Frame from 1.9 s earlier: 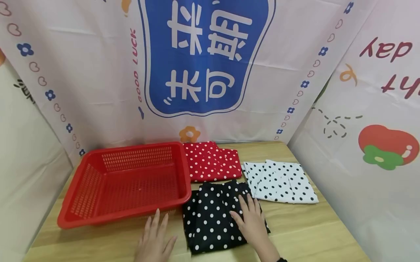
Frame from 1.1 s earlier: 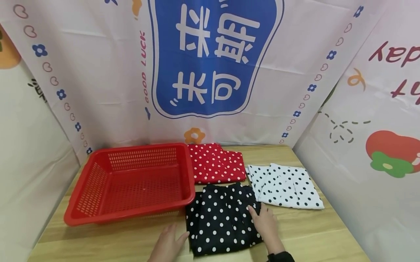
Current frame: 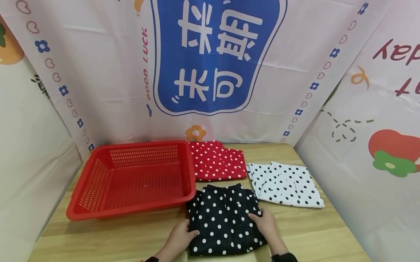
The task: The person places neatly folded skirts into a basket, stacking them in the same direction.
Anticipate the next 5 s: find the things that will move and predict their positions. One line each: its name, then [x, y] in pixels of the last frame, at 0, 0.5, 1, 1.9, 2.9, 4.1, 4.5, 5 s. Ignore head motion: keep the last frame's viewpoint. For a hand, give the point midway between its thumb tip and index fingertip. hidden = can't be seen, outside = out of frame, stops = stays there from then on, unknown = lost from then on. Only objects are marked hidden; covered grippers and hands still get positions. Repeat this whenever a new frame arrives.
black polka-dot skirt: [226, 220] [236, 222] [244, 218] [232, 192] [203, 183] [160, 175] [150, 174] [140, 175]
left hand: [191, 228] [203, 230] [211, 227] [194, 200] [163, 193] [119, 186] [107, 183] [95, 183]
right hand: [247, 213] [259, 211] [269, 208] [259, 184] [231, 170] [188, 160] [180, 161] [169, 164]

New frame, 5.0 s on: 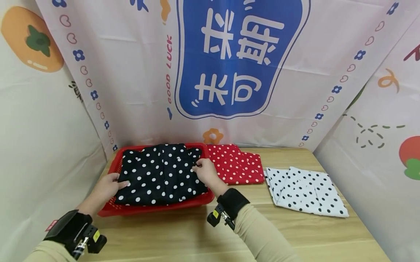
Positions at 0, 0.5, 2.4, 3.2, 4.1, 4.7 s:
right hand: [189, 165] [187, 167] [183, 175] [192, 168] [213, 170] [224, 171]

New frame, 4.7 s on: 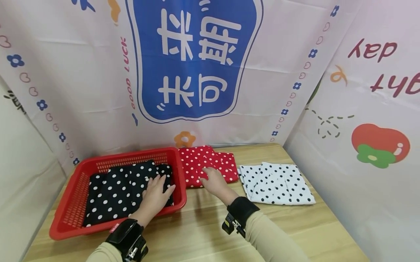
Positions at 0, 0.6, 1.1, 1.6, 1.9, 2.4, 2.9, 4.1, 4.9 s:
red polka-dot skirt: [207, 166] [207, 166] [207, 166] [207, 166] [207, 167] [208, 169] [210, 174] [212, 181] [214, 186]
left hand: [164, 181] [163, 183] [167, 187] [166, 191] [164, 192] unknown
right hand: [196, 174] [199, 176] [200, 180] [196, 181] [195, 185] [196, 187] [199, 195] [200, 204] [204, 210]

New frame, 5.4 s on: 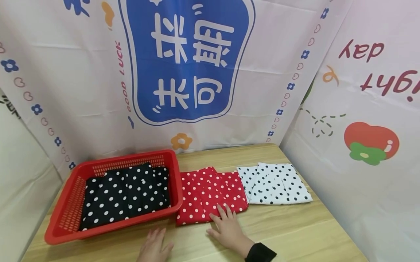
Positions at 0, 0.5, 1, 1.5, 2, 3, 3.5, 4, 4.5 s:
red polka-dot skirt: [211, 195] [211, 204] [213, 212] [212, 214] [214, 216] [225, 212] [230, 203] [209, 197] [186, 195]
left hand: [166, 236] [169, 232] [173, 226] [175, 222] [177, 223] [189, 218] [192, 208] [169, 204] [144, 204]
right hand: [202, 223] [203, 234] [204, 243] [241, 207] [237, 211] [250, 203] [257, 196] [237, 188] [215, 183]

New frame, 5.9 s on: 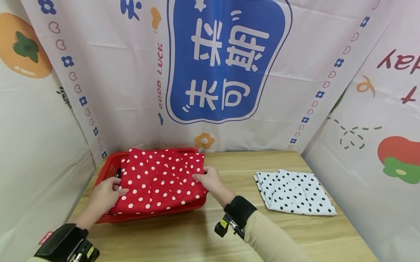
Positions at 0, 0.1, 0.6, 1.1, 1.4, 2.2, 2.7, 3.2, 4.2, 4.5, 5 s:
red polka-dot skirt: [161, 181] [158, 181] [152, 178] [153, 182] [153, 184] stops
left hand: [118, 186] [115, 185] [111, 185] [113, 189] [114, 190] [125, 187] [132, 191] [141, 200] [144, 232] [152, 234] [170, 229]
right hand: [189, 173] [186, 173] [179, 176] [179, 181] [180, 181] [193, 173] [187, 177] [189, 185] [198, 198] [204, 200] [218, 205]

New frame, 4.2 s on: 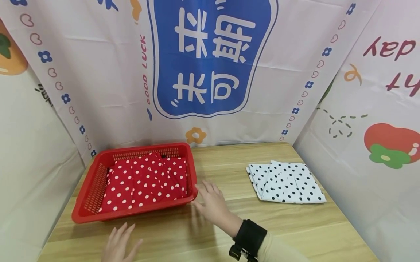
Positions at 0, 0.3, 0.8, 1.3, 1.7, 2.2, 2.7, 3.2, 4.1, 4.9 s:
white polka-dot skirt: [285, 183] [285, 183] [285, 183] [285, 183] [285, 183] [285, 183] [286, 181] [285, 182] [264, 191] [239, 199]
left hand: [134, 230] [143, 231] [161, 226] [165, 225] [168, 225] [169, 228] [168, 229] [166, 228] stops
right hand: [189, 193] [194, 194] [209, 199] [229, 197] [241, 196] [261, 195] [274, 187] [274, 189] [253, 198] [227, 208]

